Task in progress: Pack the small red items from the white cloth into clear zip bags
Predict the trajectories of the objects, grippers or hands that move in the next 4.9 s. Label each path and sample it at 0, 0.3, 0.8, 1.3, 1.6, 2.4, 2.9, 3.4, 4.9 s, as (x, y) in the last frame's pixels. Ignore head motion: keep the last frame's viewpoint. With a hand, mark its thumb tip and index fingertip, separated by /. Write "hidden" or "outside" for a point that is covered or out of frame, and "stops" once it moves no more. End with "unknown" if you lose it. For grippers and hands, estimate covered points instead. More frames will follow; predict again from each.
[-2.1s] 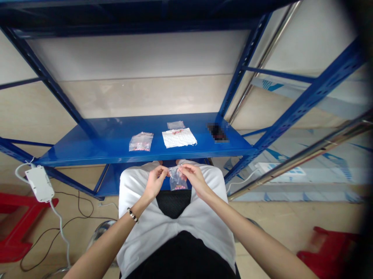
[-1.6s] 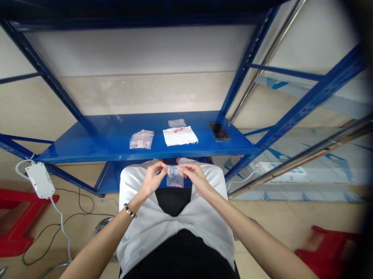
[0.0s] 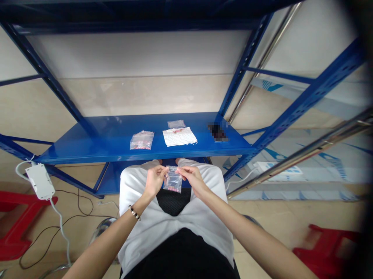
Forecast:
clear zip bag with red items: (173, 179) (178, 172) (181, 177) (181, 178) (176, 178) (174, 178) (176, 177) (144, 140) (143, 139)
left hand: (169, 168)/(169, 173) (173, 171)/(172, 171) (176, 175)/(177, 177) (177, 174)/(176, 176) (173, 170)/(172, 175) (172, 169)/(171, 173) (172, 170)/(174, 168) (145, 143)/(143, 138) (167, 182)/(170, 187)
right hand: (178, 167)/(177, 174) (182, 164)/(179, 168) (179, 166)/(178, 168) (177, 168)/(178, 172) (177, 168)/(176, 173) (176, 171)/(180, 176) (180, 166)/(184, 173) (187, 160)/(183, 159) (184, 117)/(185, 118)

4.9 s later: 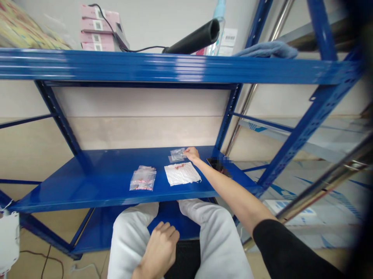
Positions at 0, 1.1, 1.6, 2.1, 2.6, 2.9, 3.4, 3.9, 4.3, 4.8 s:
small clear zip bag: (178, 153) (179, 228) (179, 230) (178, 232) (177, 235) hidden hidden hidden (173, 224) (167, 218)
left hand: (172, 238)/(176, 245) (182, 243)/(179, 211) (178, 230)/(178, 224) (173, 235)/(178, 229) (171, 235)/(178, 230) (171, 239)/(177, 234) (178, 242)/(179, 239) (175, 236)/(178, 235) (178, 224)/(177, 223) (177, 216)/(176, 215)
right hand: (184, 153)/(185, 153) (183, 228)/(181, 227) (187, 228)/(183, 229) (182, 234)/(173, 236) (183, 239)/(171, 237) (184, 245)/(168, 243) (184, 256)/(174, 257) (182, 249)/(172, 250) (199, 216)/(189, 218) (187, 162)/(183, 162)

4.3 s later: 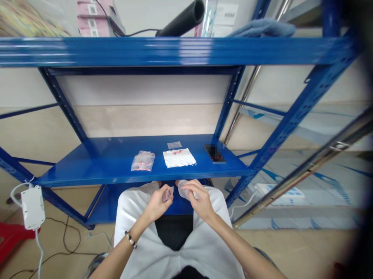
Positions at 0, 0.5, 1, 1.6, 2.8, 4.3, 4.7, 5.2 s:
small clear zip bag: (167, 194) (162, 189) (160, 187) (158, 185) (186, 175) (175, 173) (162, 184) (174, 202)
left hand: (173, 196)/(172, 195) (171, 190)/(171, 189) (169, 186)/(171, 186) (166, 185)/(168, 182) (183, 178)/(184, 176) (172, 175)/(174, 168) (167, 183)/(168, 181) (181, 204)/(181, 206)
right hand: (190, 190)/(181, 190) (185, 148)/(181, 147) (183, 150)/(183, 151) (187, 148)/(185, 149) (194, 152)/(191, 152) (181, 167)/(180, 167) (181, 175)/(181, 172) (177, 197)/(175, 195)

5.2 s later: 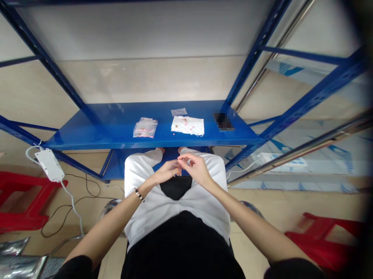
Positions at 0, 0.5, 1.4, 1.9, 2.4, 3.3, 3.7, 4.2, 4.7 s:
small clear zip bag: (177, 165) (174, 164) (161, 151) (161, 153) (176, 161) (175, 168) (174, 166) (176, 162) (170, 154)
left hand: (184, 168)/(184, 169) (183, 169)/(183, 173) (162, 145)/(172, 150) (153, 140)/(170, 148) (174, 154)/(184, 163) (171, 153)/(186, 162) (169, 151)/(183, 164) (172, 153)/(184, 160) (164, 149)/(178, 150)
right hand: (179, 161)/(178, 160) (179, 162)/(177, 166) (178, 131)/(176, 130) (171, 133)/(172, 135) (182, 155)/(182, 156) (180, 157)/(180, 162) (180, 157)/(178, 161) (181, 155)/(178, 151) (196, 125)/(194, 125)

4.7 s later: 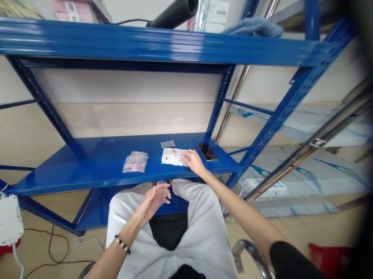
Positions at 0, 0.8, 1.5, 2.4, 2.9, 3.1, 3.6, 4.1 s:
small clear zip bag: (161, 191) (160, 195) (170, 202) (160, 193) (158, 188) (162, 192) (161, 194) (163, 196)
left hand: (156, 187)/(169, 186) (155, 186)/(170, 189) (166, 191)/(177, 198) (155, 186)/(167, 186) (152, 183)/(165, 184) (157, 186)/(169, 187) stops
right hand: (184, 157)/(181, 157) (185, 153)/(183, 153) (174, 190)/(174, 190) (184, 158)/(183, 159) (183, 156)/(183, 157) (177, 158)/(177, 160) (167, 173)/(166, 175) (176, 152)/(175, 153)

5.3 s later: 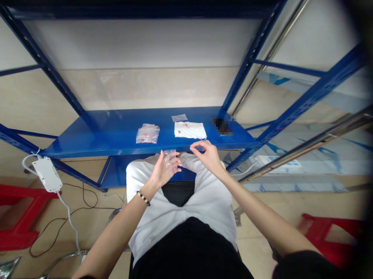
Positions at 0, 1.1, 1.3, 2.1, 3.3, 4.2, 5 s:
small clear zip bag: (170, 159) (185, 170) (183, 170) (174, 163) (167, 155) (174, 159) (183, 169)
left hand: (163, 150)/(178, 153) (182, 161)/(192, 171) (179, 160)/(192, 168) (166, 153)/(183, 156) (161, 148)/(174, 149) (169, 152)/(181, 156) (180, 161)/(190, 167)
right hand: (192, 148)/(191, 148) (189, 163)/(188, 163) (190, 161)/(189, 163) (192, 157)/(189, 158) (180, 129)/(182, 131) (200, 143)/(199, 145) (188, 159)/(188, 164)

